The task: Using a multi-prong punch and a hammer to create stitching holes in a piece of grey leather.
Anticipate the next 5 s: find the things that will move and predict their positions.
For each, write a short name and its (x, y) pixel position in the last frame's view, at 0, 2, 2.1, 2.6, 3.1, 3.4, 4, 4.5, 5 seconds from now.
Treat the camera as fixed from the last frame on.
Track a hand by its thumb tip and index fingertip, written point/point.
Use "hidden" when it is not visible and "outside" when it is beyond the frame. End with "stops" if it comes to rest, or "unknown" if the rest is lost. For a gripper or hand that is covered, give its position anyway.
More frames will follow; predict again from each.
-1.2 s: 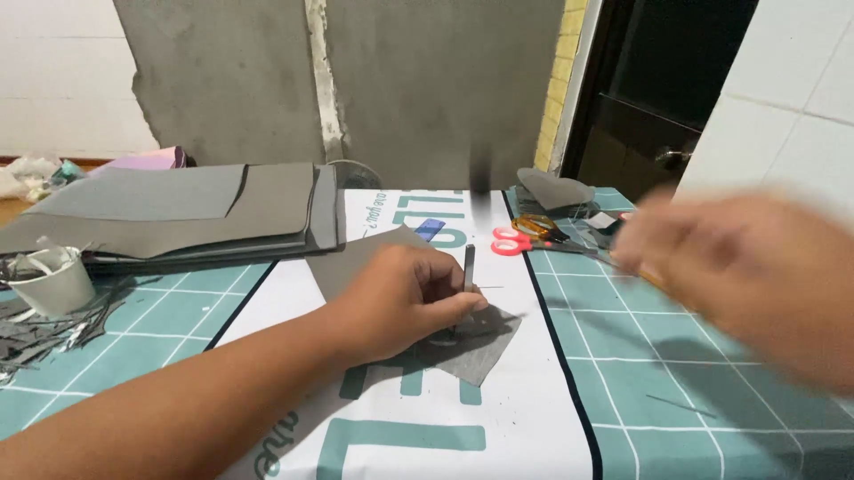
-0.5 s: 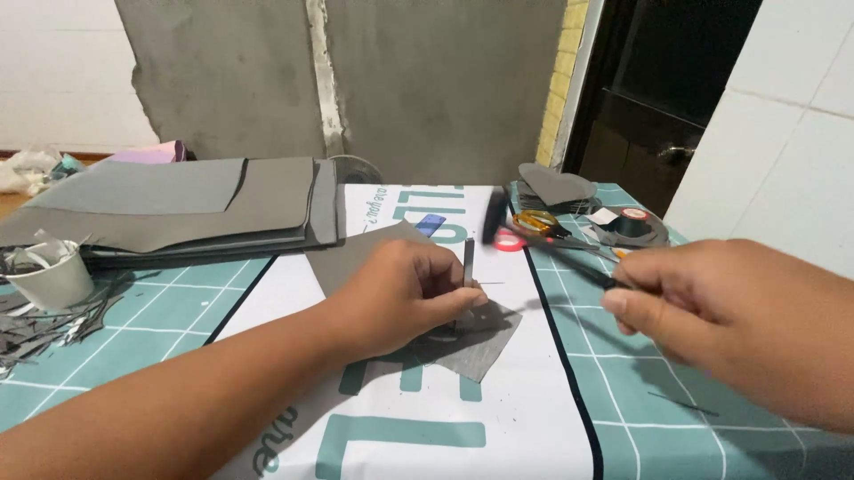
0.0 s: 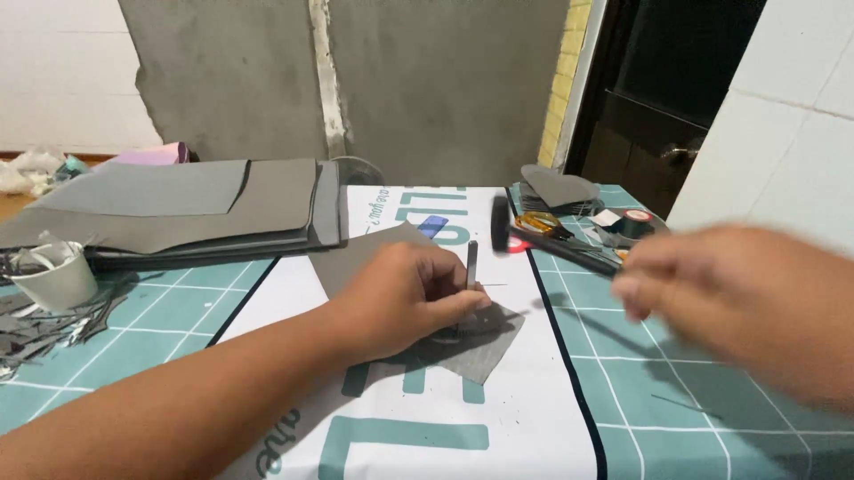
small black hammer: (536, 240) (500, 91) (514, 89) (596, 72) (719, 49) (490, 205) (495, 155) (487, 168) (521, 226)
right hand: (619, 283)/(639, 337) (661, 220)/(648, 277) (694, 190)/(690, 238) (671, 209)/(675, 259) (739, 119)/(721, 169) (644, 253)/(662, 309) (668, 234)/(650, 285) (646, 234)/(632, 284) (607, 277)/(636, 328)

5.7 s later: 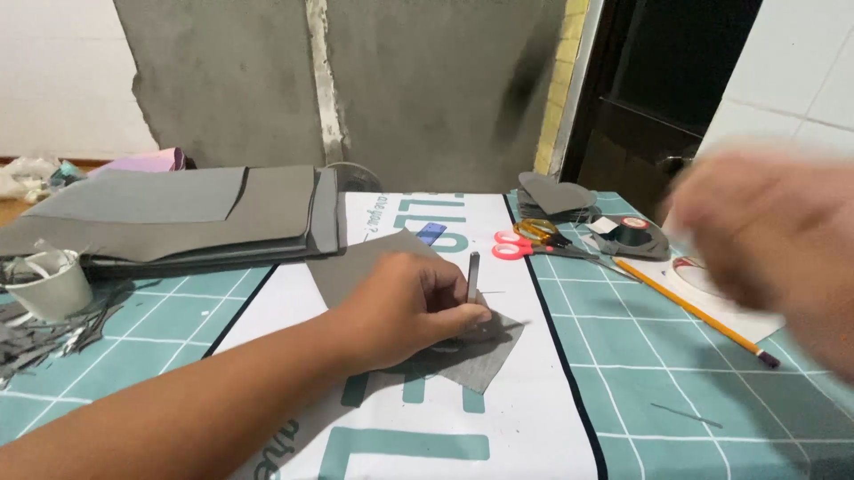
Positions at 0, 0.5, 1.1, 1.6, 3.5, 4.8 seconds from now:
small black hammer: (523, 87) (484, 186) (726, 125) (554, 39) (533, 245) (727, 145)
right hand: (671, 219)/(676, 290) (644, 261)/(650, 311) (691, 198)/(660, 253) (667, 214)/(642, 265) (629, 279)/(614, 309) (690, 203)/(669, 220)

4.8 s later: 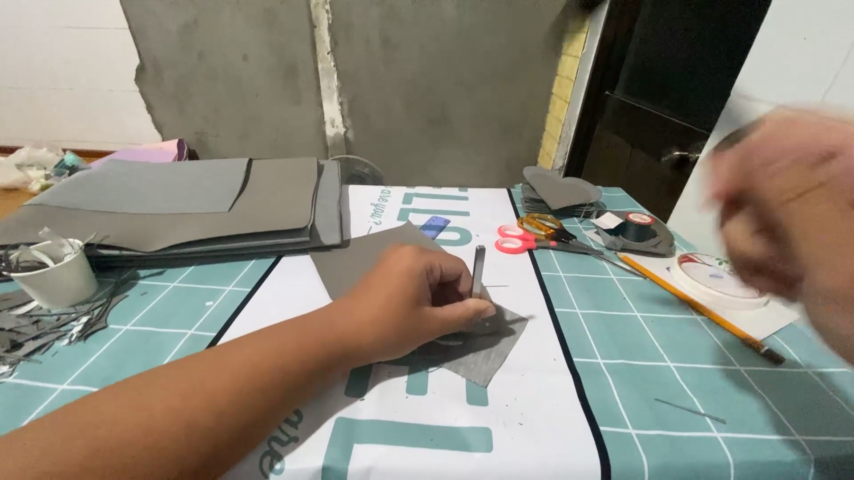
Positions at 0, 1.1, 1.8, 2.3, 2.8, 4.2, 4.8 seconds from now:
small black hammer: (731, 137) (522, 138) (709, 12) outside (519, 141) (499, 175) (490, 198)
right hand: (693, 195)/(671, 212) (718, 275)/(678, 319) (674, 233)/(653, 288) (726, 213)/(682, 257) (646, 254)/(642, 321) (638, 241)/(641, 304) (634, 248)/(637, 315)

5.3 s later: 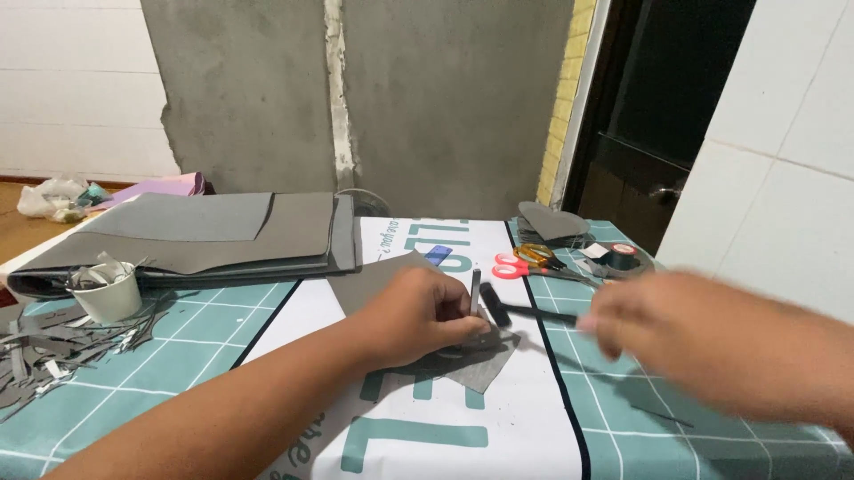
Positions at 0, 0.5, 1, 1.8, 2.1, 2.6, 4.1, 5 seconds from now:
small black hammer: (527, 312) (491, 163) (546, 73) (562, 273) (557, 276) (556, 256) (513, 261) (524, 244)
metal multi-prong punch: (474, 300) (473, 299) (471, 299) (469, 294) (465, 279) (444, 257) (444, 258) (460, 287)
small rectangular grey leather piece: (472, 343) (472, 343) (472, 343) (473, 338) (469, 323) (464, 296) (466, 302) (448, 357)
grey leather scrap with curved cutout: (478, 368) (478, 368) (478, 368) (478, 368) (478, 349) (454, 319) (483, 386) (532, 403)
left hand: (485, 327)/(453, 336) (485, 327)/(456, 337) (484, 326)/(451, 334) (481, 313)/(483, 314) (472, 291)/(481, 293) (447, 249)/(458, 254) (450, 253)/(459, 223) (475, 300)/(474, 279)
right hand: (593, 299)/(593, 340) (627, 253)/(634, 307) (639, 222)/(642, 279) (559, 340)/(589, 369) (557, 345)/(587, 372) (530, 318)/(564, 333) (520, 356)/(541, 340) (524, 304)/(536, 328)

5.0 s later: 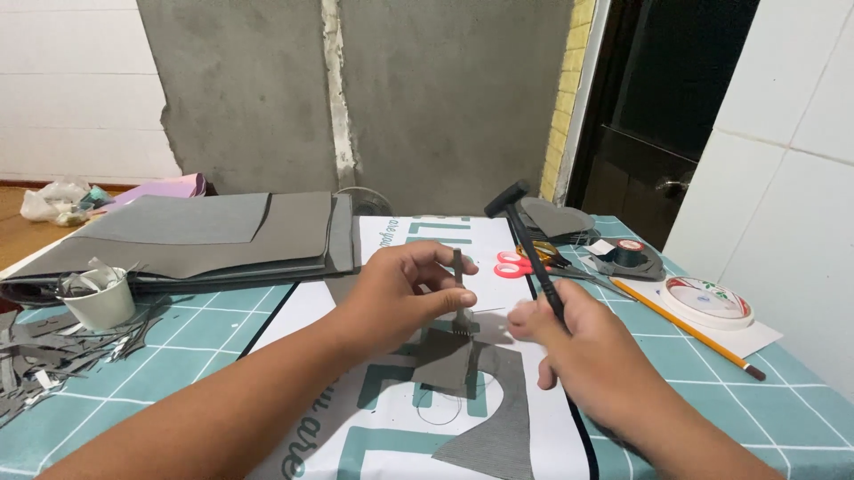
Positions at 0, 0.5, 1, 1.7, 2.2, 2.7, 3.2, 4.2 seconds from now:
small black hammer: (526, 240) (539, 164) (511, 252) (554, 54) (538, 57) (519, 92) (569, 96) (704, 108)
left hand: (475, 300)/(473, 278) (475, 306)/(465, 308) (477, 311)/(453, 316) (480, 311)/(462, 319) (478, 312)/(452, 321) stops
right hand: (526, 304)/(540, 329) (615, 226)/(608, 278) (600, 246)/(596, 290) (633, 233)/(630, 283) (637, 226)/(630, 276) (628, 228)/(626, 283) (658, 208)/(639, 251) (649, 215)/(634, 274)

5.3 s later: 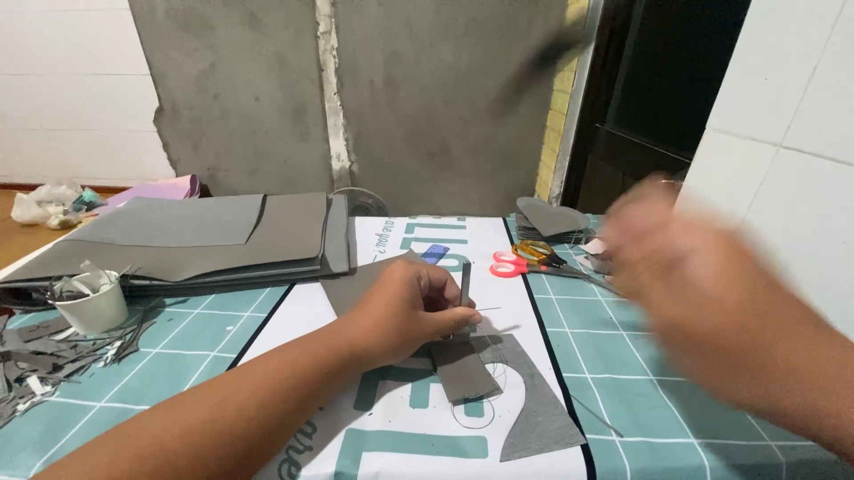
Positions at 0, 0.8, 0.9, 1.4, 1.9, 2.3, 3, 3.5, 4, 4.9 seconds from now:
small black hammer: (544, 64) (465, 182) (469, 178) (484, 185) (509, 257) (710, 132) (509, 296) (477, 171) (488, 180) (525, 116)
right hand: (616, 238)/(629, 285) (615, 275)/(597, 306) (589, 271)/(588, 324) (604, 263)/(604, 321) (590, 290)/(588, 340) (678, 185)/(641, 233) (588, 290)/(599, 341) (626, 251)/(604, 286) (626, 239)/(614, 302) (625, 263)/(623, 321)

